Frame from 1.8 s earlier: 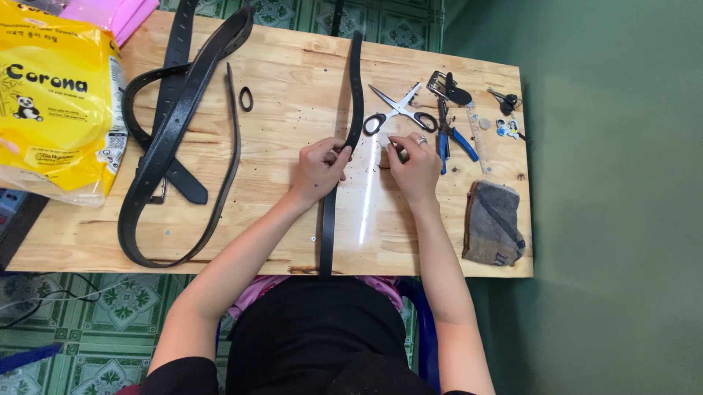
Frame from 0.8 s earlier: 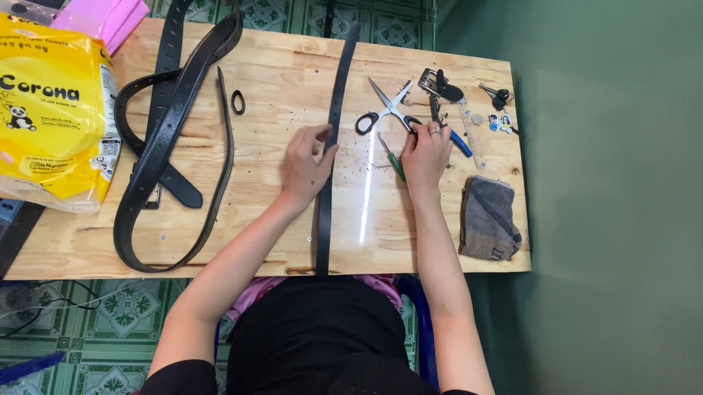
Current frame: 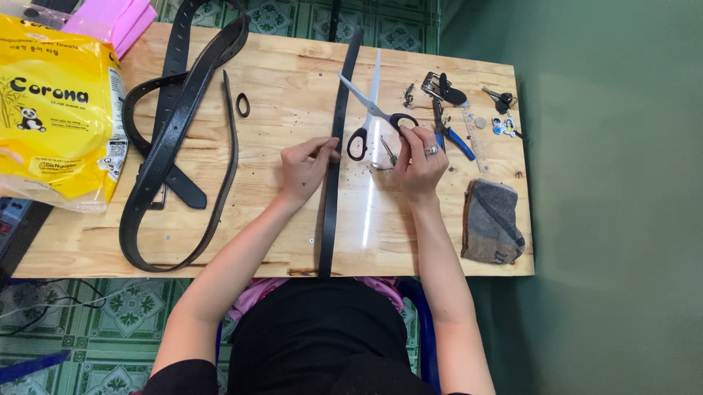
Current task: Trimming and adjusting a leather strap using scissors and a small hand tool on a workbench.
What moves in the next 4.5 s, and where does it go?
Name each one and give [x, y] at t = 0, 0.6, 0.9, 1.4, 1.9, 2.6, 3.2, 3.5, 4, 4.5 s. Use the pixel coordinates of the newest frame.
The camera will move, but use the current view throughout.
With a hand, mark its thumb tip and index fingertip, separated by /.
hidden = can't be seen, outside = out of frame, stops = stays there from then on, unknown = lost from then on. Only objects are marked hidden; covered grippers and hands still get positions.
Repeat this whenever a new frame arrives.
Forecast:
black leather strap: [335, 156] [334, 155] [334, 155] [334, 155] [334, 155] [339, 157] [319, 155] [320, 157] [325, 157] [303, 153]
black-handled scissors: [373, 111] [350, 122] [358, 124] [393, 137] [390, 139] [392, 136] [385, 145] [382, 149] stops
left hand: [336, 139]/[338, 147] [348, 159]/[348, 144] [348, 156]/[351, 142] [314, 136]/[334, 131] [317, 142]/[328, 137] [347, 168]/[332, 119] [332, 144]/[319, 122] [338, 147]/[327, 123] [331, 150]/[330, 123] [298, 116]/[300, 107]
right hand: [403, 135]/[400, 128] [380, 144]/[378, 136] [354, 156]/[369, 135] [403, 161]/[383, 173] [393, 163]/[381, 173] [375, 143]/[398, 144] [394, 145]/[407, 149] [389, 146]/[403, 152] stops

